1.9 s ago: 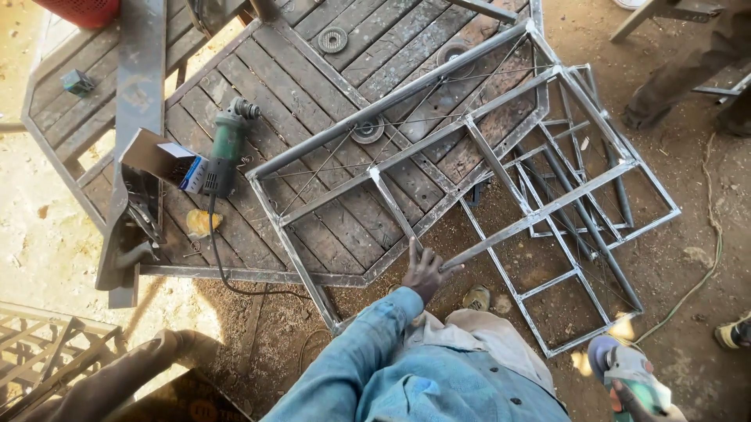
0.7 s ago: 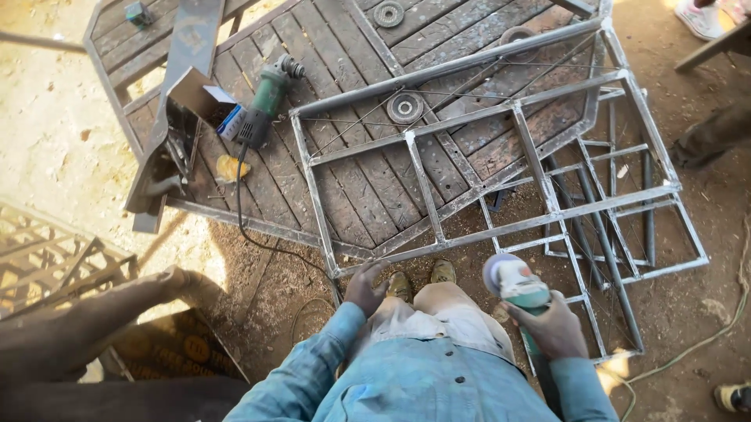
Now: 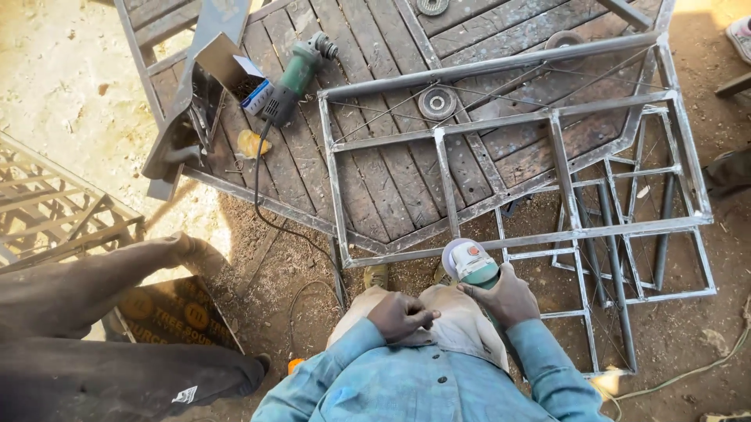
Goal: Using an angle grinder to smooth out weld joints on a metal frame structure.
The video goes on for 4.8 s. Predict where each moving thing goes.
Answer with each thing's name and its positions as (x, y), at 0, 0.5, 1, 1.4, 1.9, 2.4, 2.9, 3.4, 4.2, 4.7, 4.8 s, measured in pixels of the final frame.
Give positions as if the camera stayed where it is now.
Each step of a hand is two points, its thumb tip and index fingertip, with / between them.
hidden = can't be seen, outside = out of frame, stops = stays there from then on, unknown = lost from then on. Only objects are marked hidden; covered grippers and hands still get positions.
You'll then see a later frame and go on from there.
green and white angle grinder with purple disc: (481, 279) (458, 266) (464, 268) (469, 266) (474, 270) (486, 279) (477, 280) (480, 279) (471, 258) (465, 232) (466, 235)
left hand: (433, 312)/(428, 321) (439, 346)/(452, 326) (371, 248)/(372, 234) (336, 261)/(329, 207) (335, 259)/(329, 207) (338, 257)/(331, 207) (341, 257)/(329, 209) (341, 253)/(329, 207) (355, 240)/(332, 208) (355, 249)/(332, 208) (355, 248)/(331, 208)
right hand: (459, 283)/(495, 277) (435, 266)/(473, 272) (439, 266)/(478, 276) (445, 264)/(481, 275) (451, 270)/(487, 280) (465, 282)/(498, 284) (452, 283)/(486, 285) (456, 278)/(487, 284) (444, 258)/(480, 260) (439, 229)/(477, 231) (442, 232)/(477, 235)

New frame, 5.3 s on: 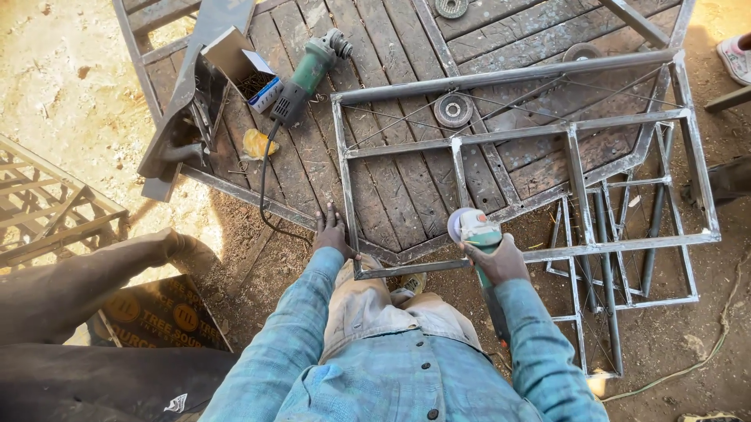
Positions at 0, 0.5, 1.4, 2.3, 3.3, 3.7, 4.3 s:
green and white angle grinder with purple disc: (483, 247) (488, 250) (477, 221) (471, 177) (472, 179) (470, 173) (467, 194)
right hand: (461, 244)/(490, 244) (461, 252)/(495, 251) (452, 219)/(487, 218) (447, 172)/(481, 173) (447, 174)/(481, 177) (447, 168)/(483, 171) (443, 191)/(482, 193)

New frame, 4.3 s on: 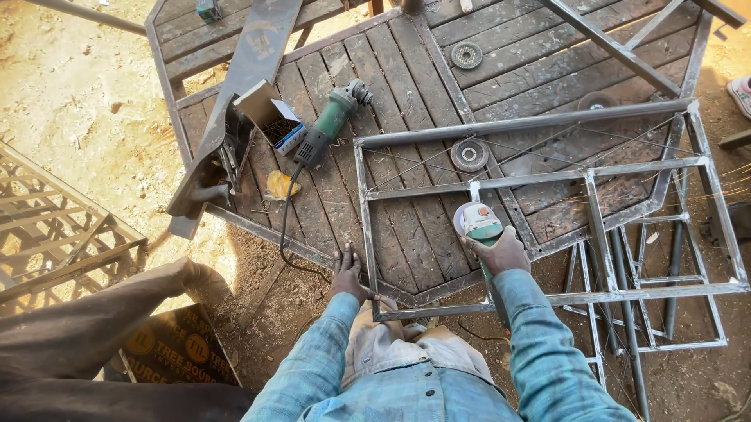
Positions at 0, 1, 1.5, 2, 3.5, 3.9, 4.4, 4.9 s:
green and white angle grinder with purple disc: (486, 239) (491, 226) (494, 220) (490, 215) (480, 211) (485, 211) (488, 211) (466, 210)
right hand: (462, 236)/(501, 238) (469, 221)/(502, 226) (467, 214)/(499, 219) (465, 209)/(495, 213) (451, 204)/(480, 209) (463, 209)/(499, 207) (463, 209)/(499, 207) (442, 210)/(479, 207)

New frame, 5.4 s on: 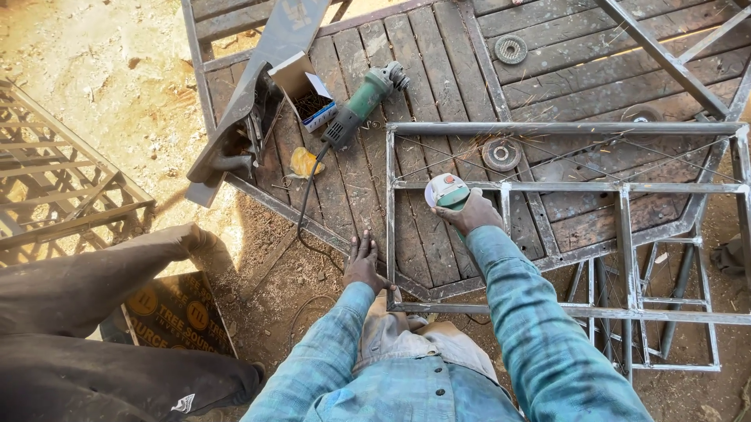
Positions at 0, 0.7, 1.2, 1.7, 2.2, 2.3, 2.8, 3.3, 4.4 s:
green and white angle grinder with purple disc: (454, 203) (422, 199) (459, 202) (493, 202) (451, 201) (457, 203) (505, 204) (440, 202) (444, 229)
left hand: (399, 291)/(374, 244) (397, 292)/(374, 244) (398, 292)/(375, 243) (397, 291)/(374, 244) (398, 291)/(374, 244) (398, 292)/(374, 244) (398, 291)/(374, 245) (397, 292)/(374, 246) (467, 295)/(458, 274)
right hand: (433, 210)/(470, 202) (403, 210)/(438, 199) (437, 212)/(476, 203) (466, 211)/(509, 205) (430, 211)/(468, 202) (437, 213)/(475, 205) (478, 209)/(521, 206) (418, 212)/(457, 203) (417, 227)/(458, 227)

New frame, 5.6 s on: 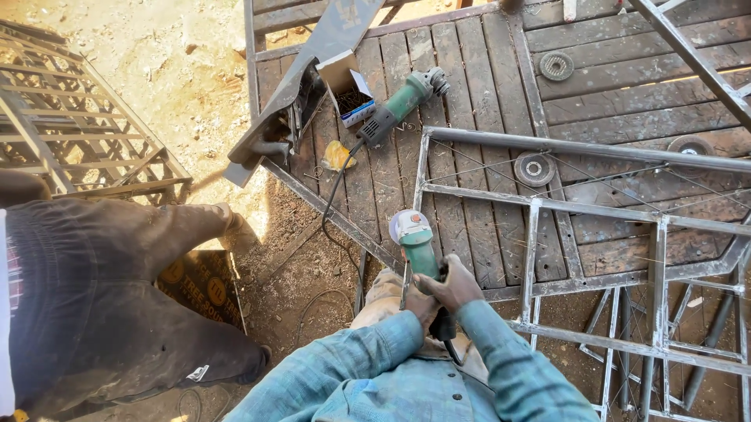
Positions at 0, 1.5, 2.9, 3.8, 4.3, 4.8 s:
green and white angle grinder with purple disc: (421, 257) (426, 276) (431, 258) (483, 263) (497, 277) (499, 284)
left hand: (438, 284)/(430, 280) (448, 282)/(441, 286) (463, 252)/(446, 272) (516, 289)/(491, 262) (470, 304)/(472, 302) (413, 299)/(401, 283)
right hand: (413, 280)/(439, 268) (431, 332)/(448, 300) (425, 314)/(445, 291) (452, 313)/(471, 299) (472, 299)/(491, 294) (465, 308)/(487, 300)

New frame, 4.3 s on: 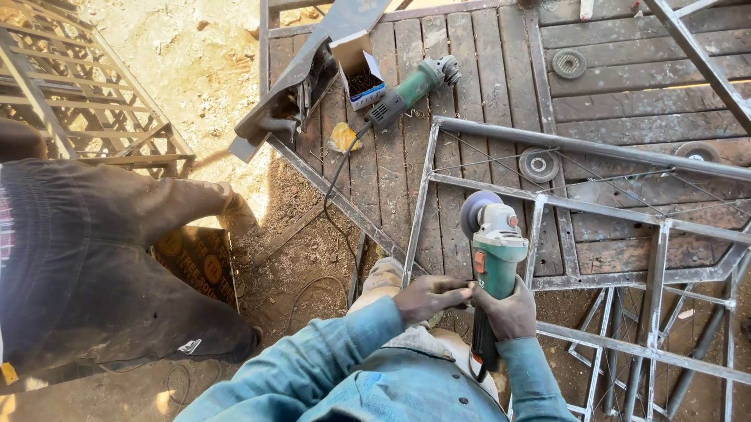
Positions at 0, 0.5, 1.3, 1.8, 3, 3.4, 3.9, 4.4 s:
green and white angle grinder with purple disc: (495, 267) (497, 274) (491, 273) (489, 276) (464, 216) (455, 199) (458, 181) (462, 175)
left hand: (467, 290)/(469, 290) (410, 288)/(399, 271) (406, 295)/(402, 274) (405, 290)/(401, 272) (404, 303)/(392, 266) (403, 299)/(396, 265) (403, 299)/(394, 255) (405, 294)/(396, 274)
right hand: (469, 287)/(488, 284) (462, 295)/(483, 290) (464, 295)/(481, 288) (463, 298)/(481, 291) (446, 234)/(466, 219) (443, 213)/(462, 202) (446, 199)/(462, 186) (452, 195)/(467, 182)

